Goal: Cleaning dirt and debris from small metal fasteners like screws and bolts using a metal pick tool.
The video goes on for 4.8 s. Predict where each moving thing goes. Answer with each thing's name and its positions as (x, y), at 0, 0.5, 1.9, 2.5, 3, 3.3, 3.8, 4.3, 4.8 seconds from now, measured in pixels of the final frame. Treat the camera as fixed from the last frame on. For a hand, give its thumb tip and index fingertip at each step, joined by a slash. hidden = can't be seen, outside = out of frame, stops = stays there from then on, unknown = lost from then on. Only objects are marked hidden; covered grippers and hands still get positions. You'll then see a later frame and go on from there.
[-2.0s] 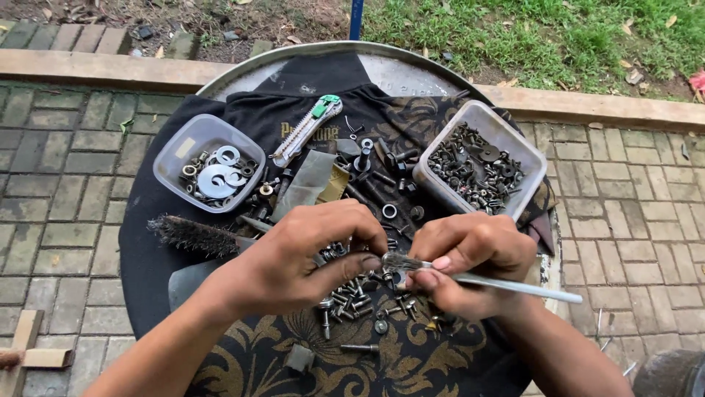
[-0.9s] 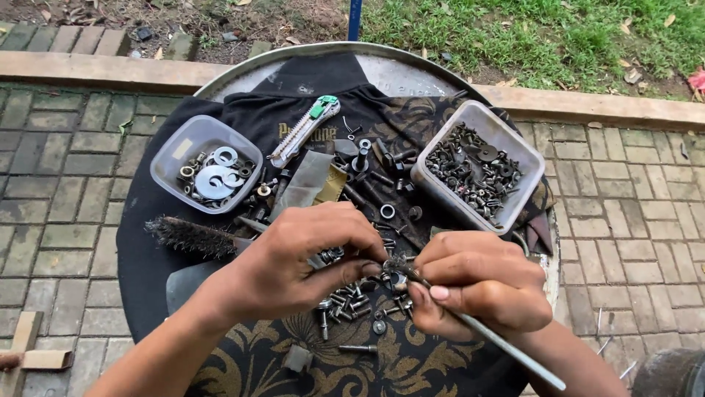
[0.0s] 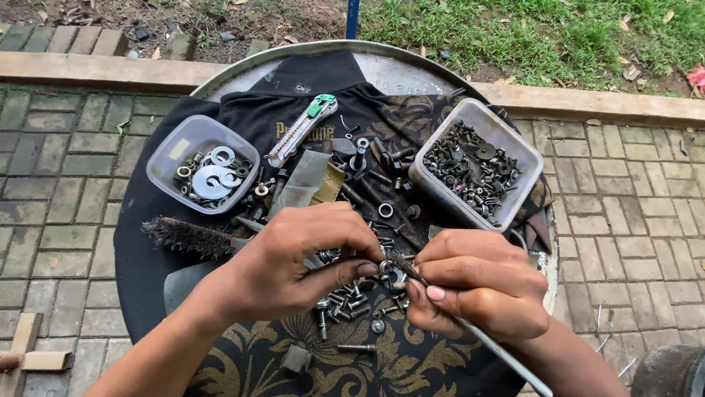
small brush with thin silver handle: (471, 328) (472, 330) (472, 334) (470, 333) (476, 317) (487, 304) (496, 270) (469, 271) (430, 266)
small silver screw: (383, 266) (384, 269) (382, 273) (381, 271) (378, 259) (381, 259) (379, 257) (363, 237) (368, 237)
left hand: (378, 269)/(377, 263) (377, 270)/(375, 265) (374, 269)/(371, 273) (373, 270)/(372, 273) (369, 260)/(374, 256) (371, 261)/(372, 255) (373, 265)/(373, 254) (360, 242)/(360, 233) (367, 248)/(364, 239)
right hand: (408, 281)/(437, 292) (407, 287)/(439, 298) (405, 298)/(441, 303) (400, 302)/(431, 306) (403, 285)/(441, 296) (414, 279)/(451, 284) (423, 241)/(453, 249) (401, 241)/(422, 244) (363, 256)/(365, 249)

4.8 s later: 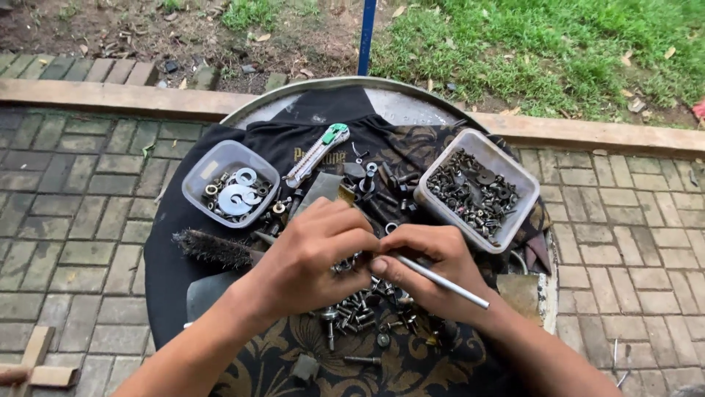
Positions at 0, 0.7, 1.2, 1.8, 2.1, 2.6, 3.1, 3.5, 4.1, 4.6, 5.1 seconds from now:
small brush with thin silver handle: (432, 276) (449, 266) (452, 267) (441, 266) (432, 283) (444, 342) (433, 359) (427, 368) (429, 365) stops
small silver screw: (377, 247) (383, 248) (387, 240) hidden hidden hidden hidden (366, 337) stops
left hand: (376, 258)/(373, 250) (385, 250)/(376, 248) (394, 252)/(378, 247) (378, 293)/(364, 295) (362, 324)/(343, 330) (367, 337)/(353, 335) (359, 341)/(344, 334) (362, 338)/(350, 333) stops
right hand: (372, 265)/(374, 259) (394, 248)/(379, 249) (390, 253)/(385, 253) (389, 245)/(395, 237) (376, 271)/(401, 274) (398, 326)/(419, 332) (385, 346)/(412, 350) (381, 360)/(405, 361) (385, 356)/(401, 359) (384, 352)/(403, 353) (385, 353)/(410, 355)

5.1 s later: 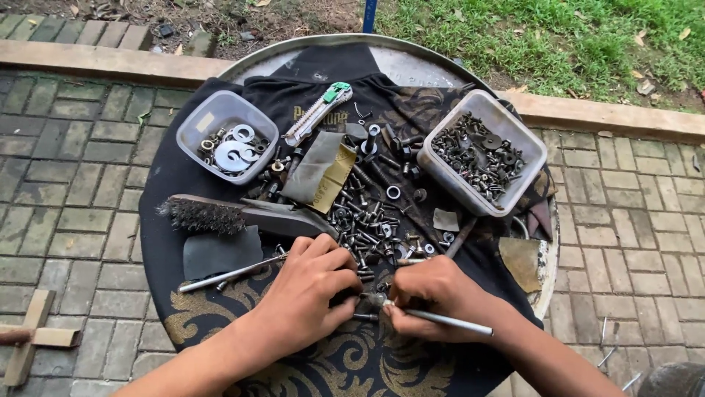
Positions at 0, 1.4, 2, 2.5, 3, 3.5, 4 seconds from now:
small brush with thin silver handle: (430, 315) (426, 312) (441, 306) (453, 278) (465, 254) stops
left hand: (360, 299)/(353, 289) (360, 299)/(352, 287) (357, 287)/(344, 287) (385, 223)/(378, 214) (452, 128)/(458, 138) (469, 124)/(477, 121) (369, 274)/(369, 272)
right hand: (385, 308)/(409, 310) (382, 305)/(402, 305) (393, 282)/(418, 290) (408, 252)/(423, 260) (427, 232)/(439, 234) (428, 227)/(439, 236) (422, 230)/(427, 237)

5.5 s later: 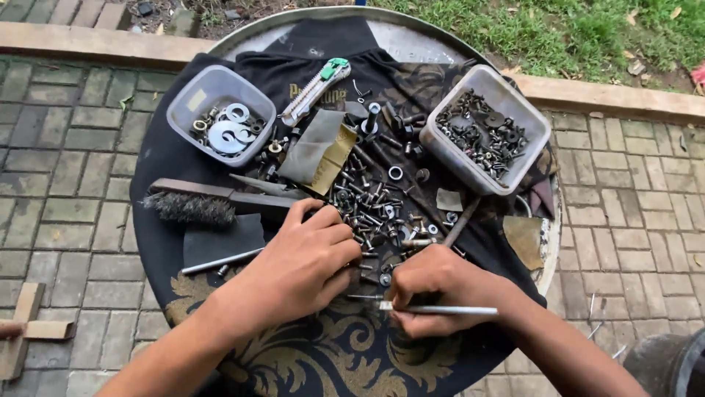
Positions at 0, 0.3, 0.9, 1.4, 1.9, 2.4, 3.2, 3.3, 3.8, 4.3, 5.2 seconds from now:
small brush with thin silver handle: (434, 310) (451, 299) (453, 274) (449, 282) (438, 296) (440, 294) (450, 289) (449, 280) (454, 275) (436, 317) (435, 330)
left hand: (358, 267)/(343, 266) (354, 272)/(340, 267) (359, 244)/(351, 245) (358, 260)/(352, 249) (358, 260)/(352, 252) (369, 285)/(360, 267) (371, 276)/(362, 285) (363, 281)/(358, 284) (363, 299)/(366, 291) (369, 292)/(350, 294) (358, 294)/(343, 300)
right hand: (389, 314)/(408, 310) (407, 302)/(422, 306) (413, 253)/(432, 261) (403, 266)/(422, 270) (393, 291)/(414, 292) (394, 286)/(414, 288) (411, 293)/(423, 298) (405, 279)/(424, 280) (410, 258)/(422, 264) (399, 307)/(419, 307) (397, 318)/(419, 319)

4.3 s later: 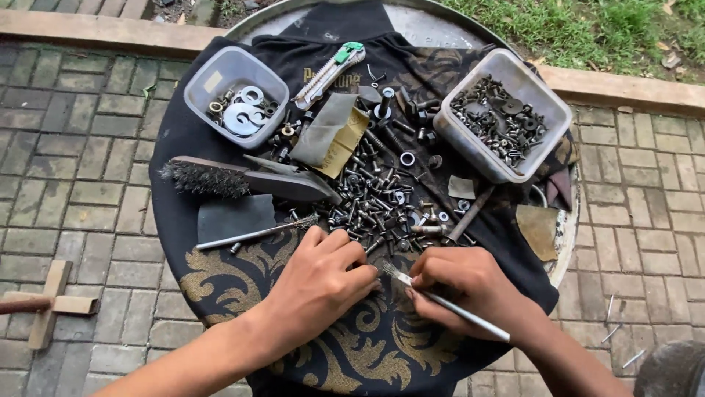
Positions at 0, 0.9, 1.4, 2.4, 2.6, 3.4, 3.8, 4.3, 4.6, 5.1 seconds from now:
small brush with thin silver handle: (445, 302) (443, 315) (445, 310) (439, 269) (441, 277) (439, 291) (439, 292) (438, 290) (438, 284) (441, 278)
small dark metal bolt: (377, 281) (372, 279) (374, 278) (374, 262) stops
left hand: (379, 275)/(359, 276) (367, 278)/(353, 282) (368, 278)/(356, 281) (363, 275)/(359, 267) (355, 273)/(356, 265) (360, 263)/(353, 271) stops
right hand: (407, 290)/(428, 292) (405, 301)/(428, 303) (404, 301)/(423, 304) (398, 265)/(415, 262) (395, 268)/(409, 268) (395, 284)/(416, 282) (395, 283)/(417, 282) (396, 290)/(414, 286) (403, 279)/(416, 278) (400, 272)/(410, 271)

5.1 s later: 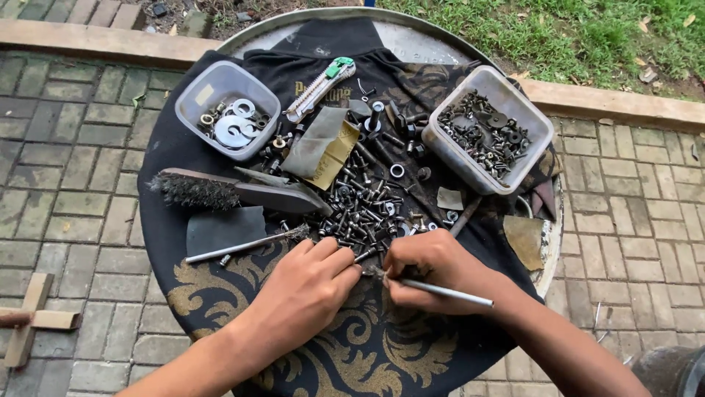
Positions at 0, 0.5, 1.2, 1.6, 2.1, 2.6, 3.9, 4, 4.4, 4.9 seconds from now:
small brush with thin silver handle: (430, 288) (432, 295) (429, 288) (431, 294) (430, 295) (432, 294) (448, 273) (448, 273) (449, 275) (446, 281)
left hand: (348, 273)/(342, 284) (354, 284)/(348, 281) (353, 287)/(347, 286) (354, 287)/(347, 287) (355, 288)/(349, 286) (355, 287)/(353, 278) (348, 231)/(356, 216) (353, 232)/(358, 215) (352, 227)/(352, 226) (358, 261)/(364, 256)
right hand: (389, 282)/(399, 281) (391, 297)/(400, 297) (384, 286)/(399, 287) (396, 299)/(407, 298) (389, 300)/(400, 296) (391, 296)/(404, 297) (407, 238)/(423, 249) (406, 239)/(423, 248) (401, 246)/(419, 251) (396, 253)/(414, 259)

